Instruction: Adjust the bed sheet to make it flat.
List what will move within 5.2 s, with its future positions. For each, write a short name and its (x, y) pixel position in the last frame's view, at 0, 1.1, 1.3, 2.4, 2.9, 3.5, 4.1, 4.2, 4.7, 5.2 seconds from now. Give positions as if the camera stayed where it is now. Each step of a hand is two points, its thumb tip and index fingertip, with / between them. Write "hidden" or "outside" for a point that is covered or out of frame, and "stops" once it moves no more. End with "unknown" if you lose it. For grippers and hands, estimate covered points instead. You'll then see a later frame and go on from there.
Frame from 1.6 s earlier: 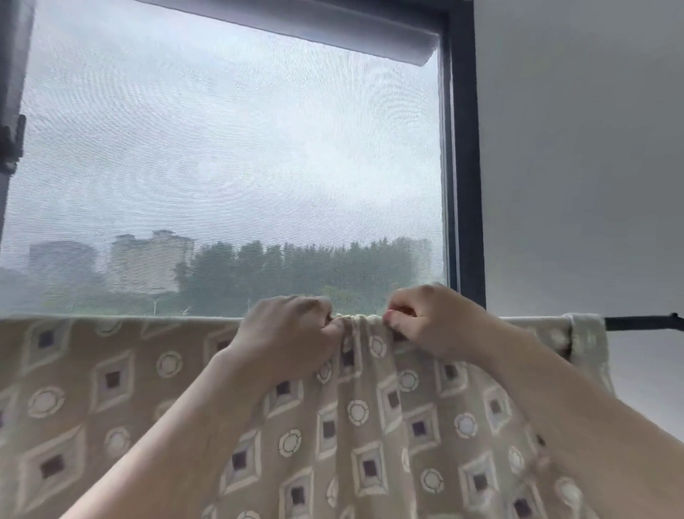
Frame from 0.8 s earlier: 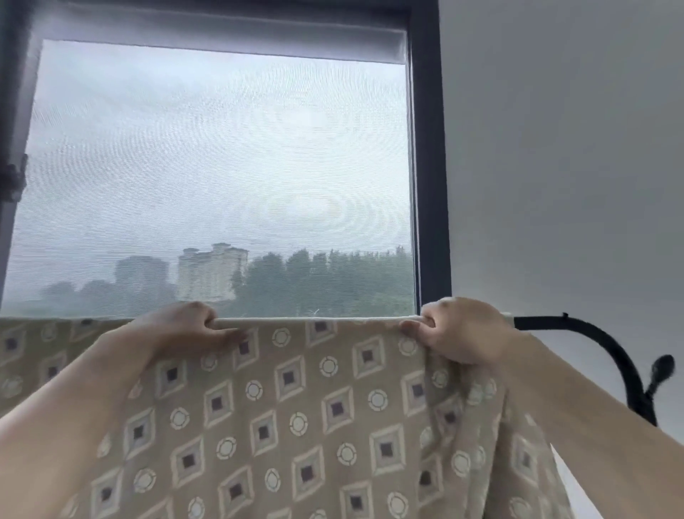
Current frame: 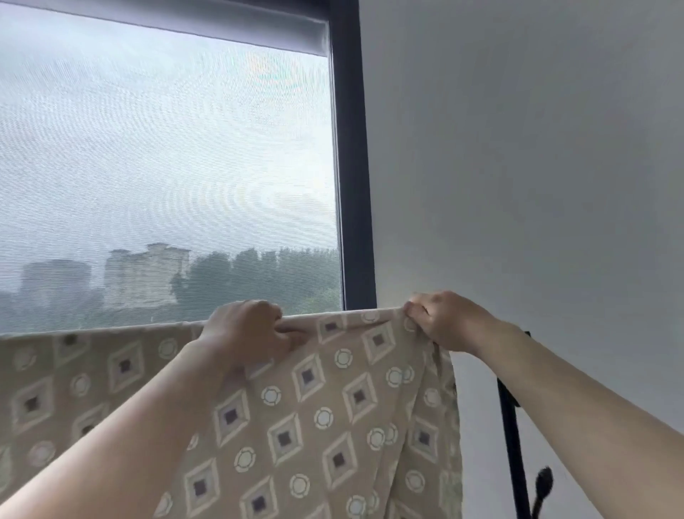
beige patterned bed sheet: (262, 423) (285, 415) (283, 417) (277, 418) (280, 416) (268, 425) (270, 424) (269, 426) (271, 418) (287, 423)
left hand: (310, 328)/(272, 331) (306, 310)/(279, 330) (296, 313)/(287, 327) (288, 318)/(281, 326) (299, 328)/(267, 341) (284, 321)/(271, 335) (270, 323)/(252, 334) (271, 323)/(253, 334) (264, 325)/(244, 337) (272, 323)/(251, 336)
right hand: (405, 303)/(412, 324) (429, 303)/(426, 320) (436, 318)/(433, 334) (405, 376)/(415, 407) (428, 369)/(422, 379) (419, 394)/(411, 395) (442, 366)/(425, 361) (445, 369)/(425, 356) (432, 300)/(429, 282) (484, 332)/(472, 325)

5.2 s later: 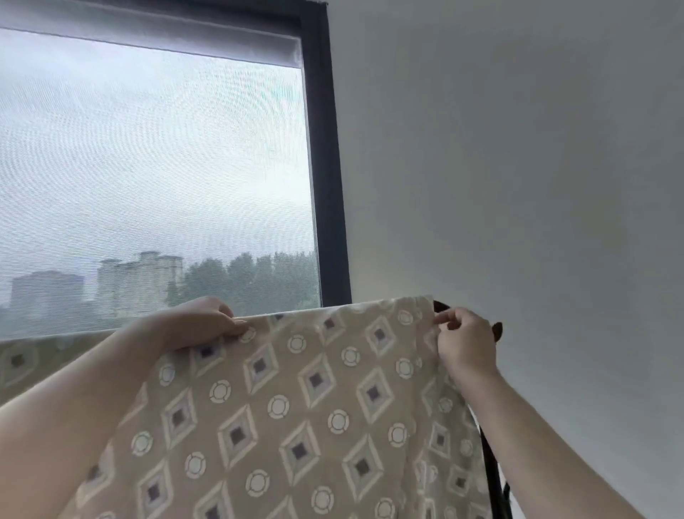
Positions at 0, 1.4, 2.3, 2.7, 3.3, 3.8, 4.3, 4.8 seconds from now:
beige patterned bed sheet: (262, 417) (266, 411) (257, 422) (262, 415) (244, 410) (254, 417) (260, 421) (248, 408)
left hand: (249, 327)/(229, 339) (249, 309)/(249, 314) (249, 344)/(222, 343) (243, 312)/(223, 332) (187, 332)/(186, 341) (289, 327)/(261, 338) (275, 320)/(256, 333) (260, 312)/(243, 324)
right hand: (443, 329)/(431, 322) (436, 315)/(441, 321) (411, 363)/(406, 380) (437, 298)/(443, 318) (402, 312)/(405, 315) (431, 278)/(427, 276) (429, 370)/(427, 403) (399, 271)/(417, 291)

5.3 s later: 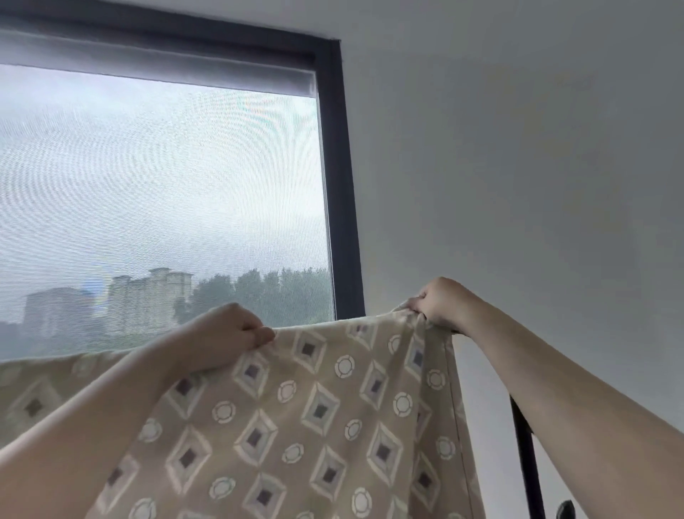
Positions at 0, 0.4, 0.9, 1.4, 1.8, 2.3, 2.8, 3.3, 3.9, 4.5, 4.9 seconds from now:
beige patterned bed sheet: (273, 428) (278, 424) (284, 435) (286, 444) (266, 453) outside (94, 495) outside outside outside outside
left hand: (272, 333)/(249, 355) (277, 317)/(263, 330) (292, 349)/(284, 350) (287, 353)/(242, 357) (243, 359)/(199, 361) (159, 358)/(122, 378) (85, 356)/(59, 378) outside outside outside outside
right hand: (408, 302)/(424, 320) (413, 325)/(422, 336) (373, 322)/(405, 344) (368, 326)/(402, 341) (368, 351)/(412, 344) (250, 362)/(286, 355) (170, 351)/(226, 364) (111, 342)/(146, 355) outside outside outside

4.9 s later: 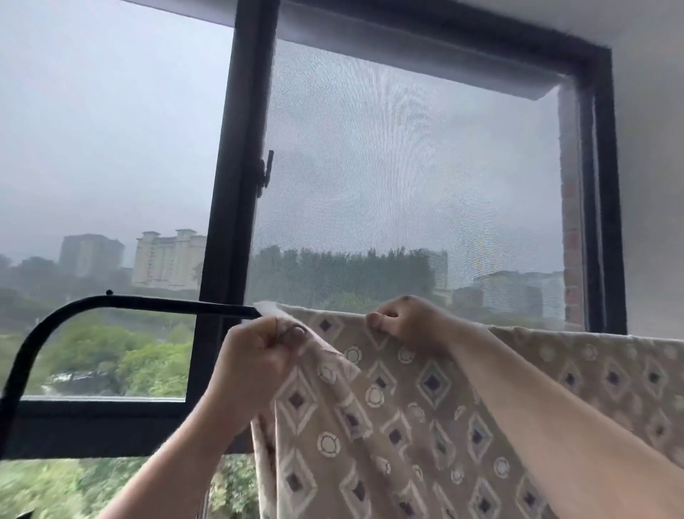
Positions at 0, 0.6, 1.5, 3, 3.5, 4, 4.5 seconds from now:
beige patterned bed sheet: (454, 428) (436, 419) (437, 400) (470, 420) (412, 403) (423, 384) (417, 401)
left hand: (302, 335)/(300, 358) (306, 279)/(301, 288) (285, 284)/(291, 287) (282, 295)/(290, 298) (276, 285)/(283, 299) (296, 262)/(291, 281) (284, 298)/(292, 295)
right hand: (364, 315)/(384, 337) (338, 320)/(357, 313) (334, 354)/(335, 353) (380, 389)/(397, 385) (415, 321)/(412, 328) (396, 264)/(399, 273) (413, 285)/(415, 298)

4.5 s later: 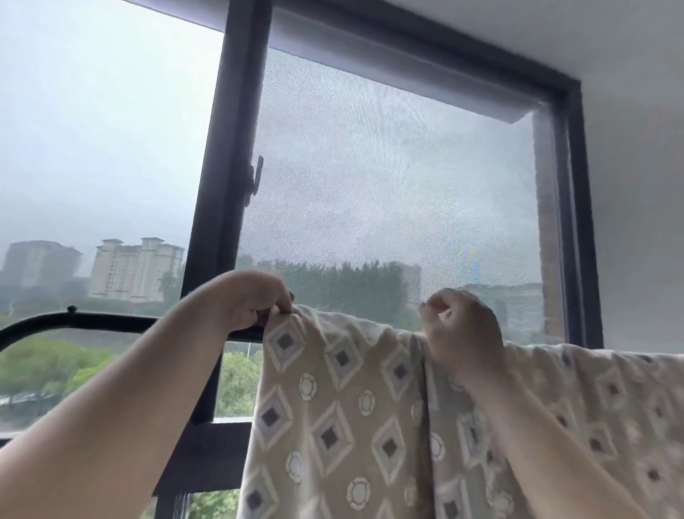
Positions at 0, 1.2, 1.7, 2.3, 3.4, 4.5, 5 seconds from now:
beige patterned bed sheet: (438, 428) (463, 411) (446, 417) (423, 427) (399, 446) (346, 447) (351, 449)
left hand: (288, 316)/(296, 312) (304, 283)/(302, 288) (298, 313)/(297, 276) (250, 318)/(266, 328) (266, 350)/(238, 341) (211, 326)/(210, 330) (194, 338)/(167, 333)
right hand: (428, 303)/(429, 316) (439, 280)/(445, 295) (412, 305)/(424, 319) (402, 330)/(402, 328) (330, 338)/(364, 349) (258, 333)/(287, 351) (274, 345)/(313, 346)

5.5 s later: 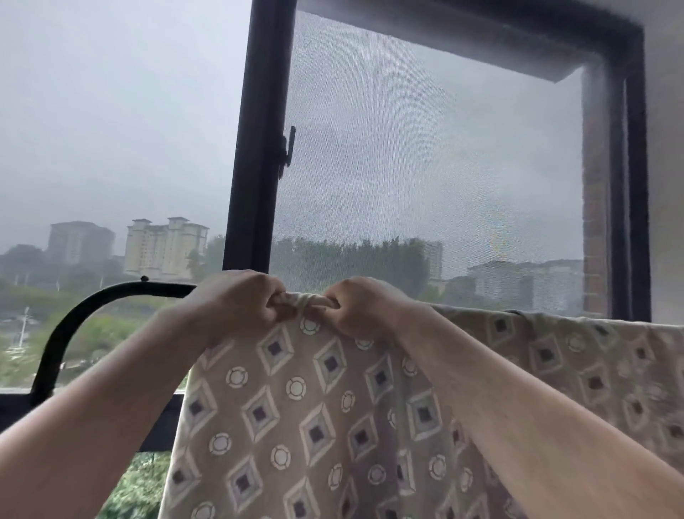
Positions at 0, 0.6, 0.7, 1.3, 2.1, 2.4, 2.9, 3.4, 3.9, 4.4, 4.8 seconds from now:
beige patterned bed sheet: (401, 417) (432, 409) (433, 410) (465, 399) (547, 407) (570, 413) (626, 412) (641, 408) outside outside outside
left hand: (296, 308)/(270, 310) (309, 315)/(273, 303) (312, 318)/(276, 306) (382, 308)/(327, 311) (515, 330)/(482, 329) (499, 338)/(478, 327) (628, 334)/(605, 331) (634, 335)/(605, 330) (683, 346)/(649, 337) outside outside
right hand: (303, 308)/(339, 321) (432, 308)/(447, 321) (437, 307)/(453, 320) (512, 314)/(528, 332) (559, 331)/(563, 340) (574, 324)/(584, 337) (639, 337)/(653, 343) (677, 337)/outside outside outside outside

